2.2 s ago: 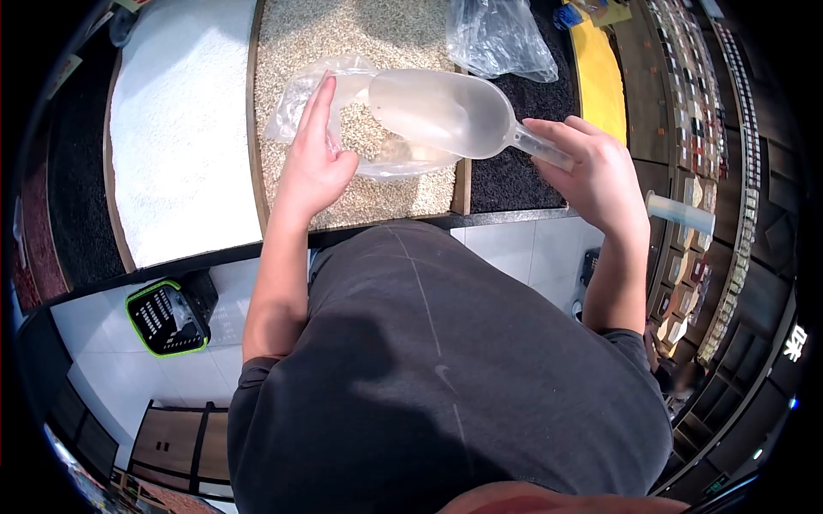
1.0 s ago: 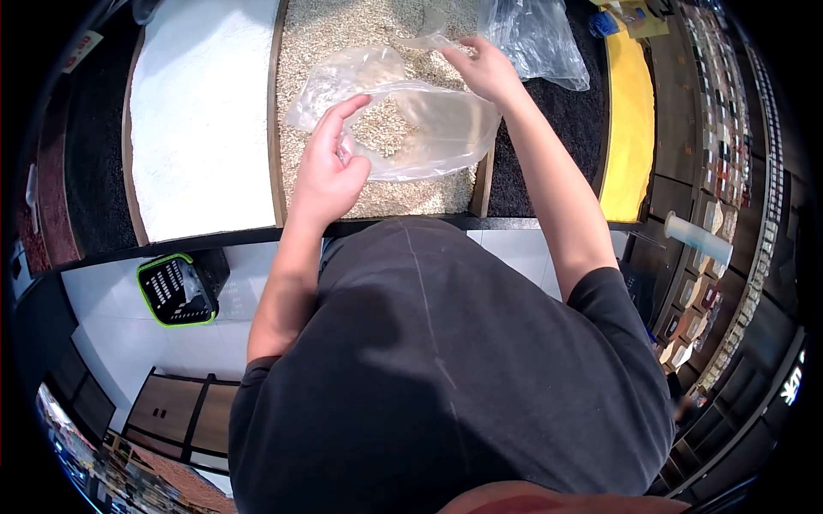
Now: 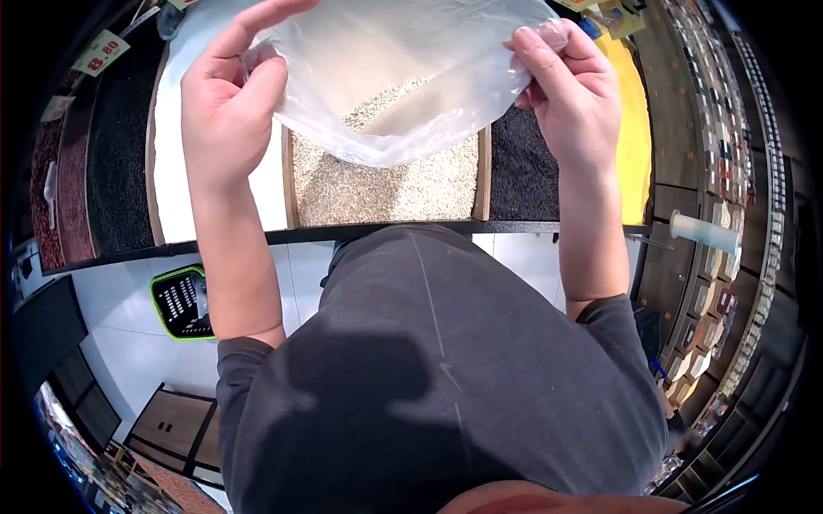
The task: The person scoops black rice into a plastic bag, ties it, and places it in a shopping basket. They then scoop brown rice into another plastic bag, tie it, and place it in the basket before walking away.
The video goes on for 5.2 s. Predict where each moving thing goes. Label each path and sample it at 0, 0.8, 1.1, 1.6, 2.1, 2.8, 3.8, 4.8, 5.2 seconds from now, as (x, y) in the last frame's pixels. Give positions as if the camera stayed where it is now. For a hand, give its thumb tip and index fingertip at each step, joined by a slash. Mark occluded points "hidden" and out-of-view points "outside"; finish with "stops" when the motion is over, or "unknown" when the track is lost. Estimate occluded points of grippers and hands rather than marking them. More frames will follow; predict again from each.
clear plastic bag of brown rice: (392, 80) (384, 82) (383, 80) (369, 108) (333, 127) (323, 198) (396, 224) (252, 356) (225, 384)
left hand: (277, 61)/outside (267, 68)/outside (274, 68)/outside (300, 30)/outside (368, 167)/(346, 102) (346, 159)/(371, 182) (458, 237)/(451, 250) (254, 392)/(246, 387) (196, 410)/(201, 407)
right hand: (519, 36)/(512, 44) (532, 51)/(533, 66) (521, 21)/(522, 29) (396, 0)/(406, 10) (337, 15)/(343, 47) (396, 237)/(406, 137) (421, 311)/(397, 273) (258, 370)/(249, 370) (214, 366)/(211, 369)

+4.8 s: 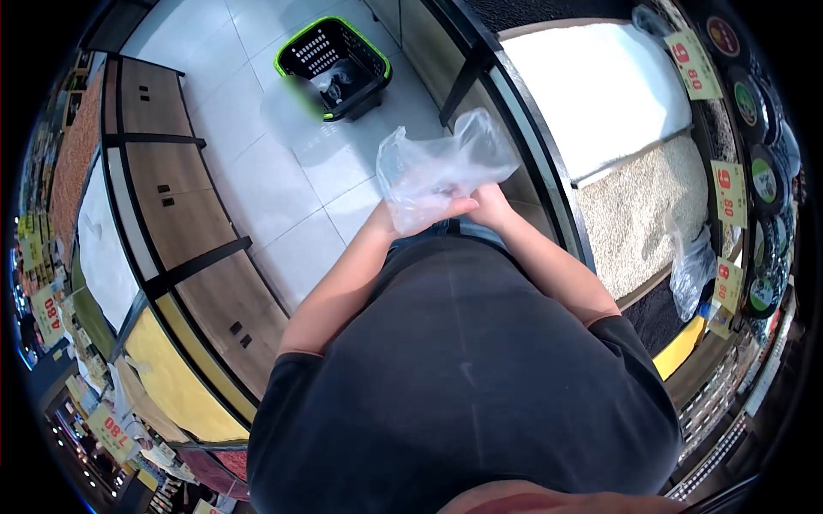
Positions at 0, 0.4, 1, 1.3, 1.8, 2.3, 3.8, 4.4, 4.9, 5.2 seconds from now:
clear plastic bag of brown rice: (437, 173) (336, 139) (308, 35) (309, 43) (329, 56) (339, 67) (338, 76) stops
left hand: (465, 201)/(462, 187) (312, 103)/(324, 112) (280, 16)/(280, 17) (273, 28)/(270, 32) (304, 45)/(308, 44) (329, 64)/(329, 68) (305, 50)/(311, 54) (274, 56)/(275, 56) (271, 82)/(273, 82) (299, 90)/(304, 86)
right hand: (449, 190)/(437, 177) (369, 120)/(357, 116) (295, 44)/(292, 41) (299, 42)/(300, 42) (326, 60)/(325, 59) (332, 73)/(338, 70) (345, 74)/(344, 76) (339, 54)/(345, 55) (296, 127)/(301, 131) (305, 153)/(308, 166)

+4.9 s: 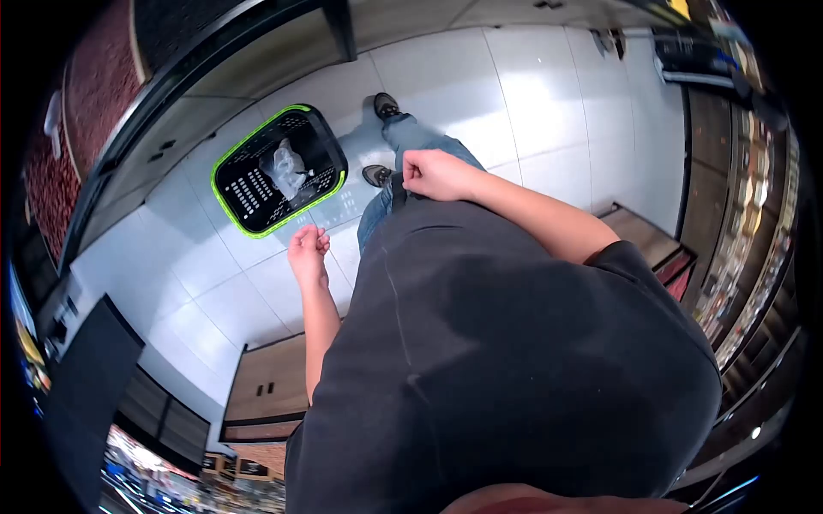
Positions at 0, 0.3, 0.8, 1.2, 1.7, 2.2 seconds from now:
left hand: (313, 227)/(310, 226) (339, 187)/(330, 184) (460, 99)/(451, 98) (516, 39)/(511, 39) outside outside
right hand: (405, 187)/(410, 182) (446, 177)/(456, 177) (554, 114)/(554, 112) (588, 75)/(589, 83) (622, 19)/(624, 25) outside

